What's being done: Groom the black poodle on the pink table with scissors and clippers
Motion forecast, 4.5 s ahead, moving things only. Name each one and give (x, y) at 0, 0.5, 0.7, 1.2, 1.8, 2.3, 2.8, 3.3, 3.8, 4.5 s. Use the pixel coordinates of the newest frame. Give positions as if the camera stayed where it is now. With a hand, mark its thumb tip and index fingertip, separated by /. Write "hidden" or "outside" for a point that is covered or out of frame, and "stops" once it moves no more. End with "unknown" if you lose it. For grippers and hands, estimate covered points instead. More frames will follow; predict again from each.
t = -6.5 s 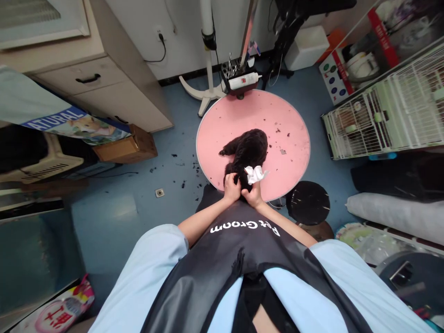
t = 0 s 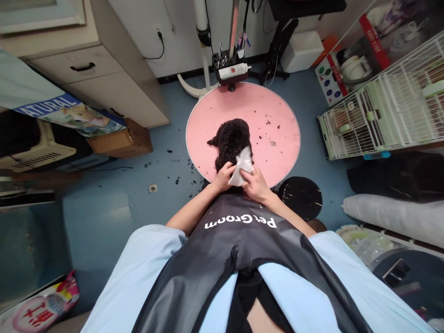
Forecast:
white tissue wipe: (241, 166) (240, 168) (240, 164) (243, 166) (244, 168) (244, 172) (252, 173) (254, 175) (253, 176) (245, 172)
black poodle: (232, 143) (232, 146) (231, 144) (233, 147) (233, 147) (233, 148) (235, 152) (236, 156) (235, 155) (233, 150)
left hand: (240, 177)/(240, 169) (243, 173)/(242, 171) (241, 170)/(241, 169) (243, 171)/(244, 169) (240, 169)/(243, 165) (238, 171)/(242, 167) (230, 173)/(231, 171) (233, 183)/(234, 184) (234, 179)/(232, 184) (241, 176)/(241, 180)
right hand: (243, 182)/(241, 172) (241, 174)/(238, 169) (240, 174)/(237, 169) (240, 176)/(239, 175) (239, 177)/(240, 178) (240, 182)/(241, 180) (250, 179)/(245, 182) (250, 183)/(243, 181) stops

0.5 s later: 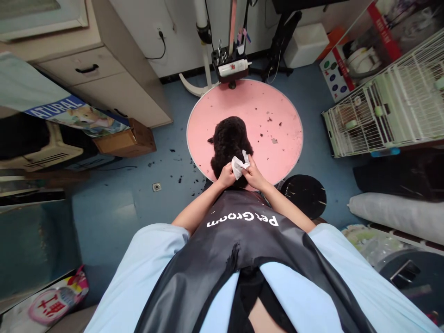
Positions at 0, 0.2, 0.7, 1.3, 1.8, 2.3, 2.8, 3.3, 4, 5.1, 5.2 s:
white tissue wipe: (239, 165) (239, 161) (242, 163) (243, 165) (243, 169) (251, 170) (253, 172) (251, 173) (244, 169) stops
black poodle: (230, 142) (229, 141) (231, 144) (231, 144) (231, 145) (234, 149) (234, 153) (233, 152) (232, 147) stops
left hand: (241, 170)/(241, 168) (240, 167)/(240, 166) (242, 168)/(243, 166) (239, 166)/(242, 162) (237, 168)/(241, 164) (229, 170)/(230, 168) (232, 180)/(233, 181) (232, 176)/(231, 181) (240, 173)/(240, 177) (242, 173)/(244, 175) (243, 171)/(244, 174)
right hand: (240, 171)/(237, 166) (239, 171)/(236, 166) (239, 173)/(238, 172) (238, 174)/(239, 176) (239, 179)/(240, 177) (249, 176)/(244, 179) (249, 180)/(242, 178) (247, 180)/(242, 178) (243, 180)/(239, 177) (245, 173)/(248, 175) (248, 171)/(250, 174)

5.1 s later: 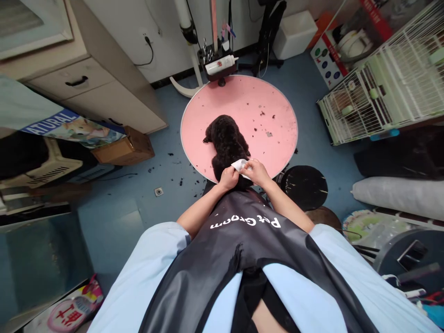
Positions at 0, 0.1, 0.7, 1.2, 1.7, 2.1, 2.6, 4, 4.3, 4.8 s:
white tissue wipe: (239, 166) (240, 163) (261, 157) (244, 173) (244, 167) (240, 167) (259, 174) (232, 168) (240, 184) (250, 194)
left hand: (237, 169)/(239, 171) (238, 167)/(240, 170) (237, 166)/(235, 173) (239, 167)/(238, 173) (236, 167)/(234, 174) (234, 168)/(232, 174) (235, 167)/(234, 174) (248, 148)/(251, 141) (253, 152)/(250, 151) (247, 152)/(245, 153)
right hand: (240, 169)/(243, 170) (243, 166)/(245, 169) (259, 159)/(255, 160) (243, 171)/(238, 171) (240, 170)/(243, 177) (239, 174)/(237, 176) (255, 175)/(256, 179) (231, 166)/(226, 170) (241, 184)/(238, 184) (255, 196)/(253, 197)

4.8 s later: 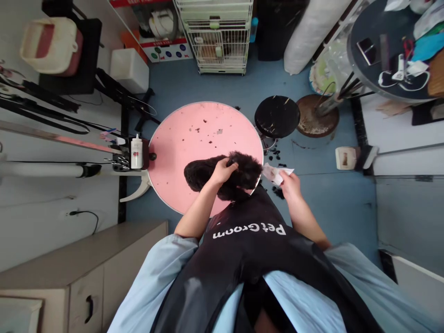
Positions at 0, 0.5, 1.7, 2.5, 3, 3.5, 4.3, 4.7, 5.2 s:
white tissue wipe: (275, 174) hidden (245, 144) (259, 170) (245, 175) (267, 169) (226, 161) (233, 171) (237, 170)
black poodle: (222, 176) (219, 171) (215, 165) (214, 179) (215, 175) (226, 162) (205, 178) stops
left hand: (238, 165)/(237, 167) (237, 163)/(237, 164) (223, 153)/(224, 151) (243, 166)/(243, 168) (221, 163)/(223, 166) (224, 146)/(223, 143) (213, 186)/(212, 190) (235, 186)/(224, 185) (231, 187)/(230, 188)

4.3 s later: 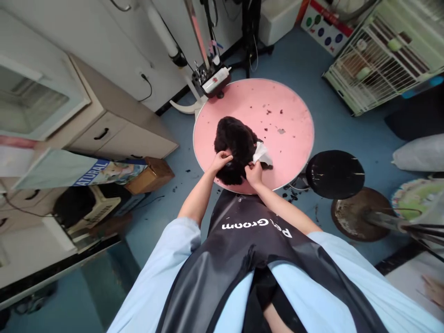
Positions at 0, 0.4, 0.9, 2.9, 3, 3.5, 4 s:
white tissue wipe: (262, 154) (259, 163) (261, 168) hidden (272, 144) (270, 142) (314, 174)
left hand: (234, 157)/(229, 158) (247, 174)/(241, 164) (243, 171)/(241, 172) (249, 156)/(260, 153) (247, 150)/(257, 154) (259, 156)/(265, 148) (267, 174)/(267, 161)
right hand: (247, 166)/(250, 163) (243, 172)/(251, 168) (254, 176)/(254, 172) unknown

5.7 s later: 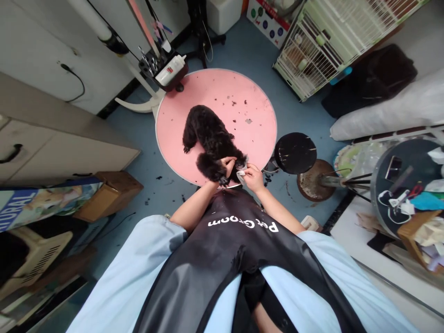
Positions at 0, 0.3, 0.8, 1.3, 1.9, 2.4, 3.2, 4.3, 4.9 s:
white tissue wipe: (241, 172) (240, 171) (243, 171) (244, 157) (243, 167) (240, 158) (241, 158) (243, 174) (240, 181)
right hand: (240, 173)/(239, 174) (239, 174)/(239, 174) (240, 172)/(239, 168) (239, 166)/(236, 167) (242, 170)/(241, 171) (237, 170)/(235, 170) (234, 168)/(231, 167) (241, 171)/(237, 171) (244, 165)/(242, 165)

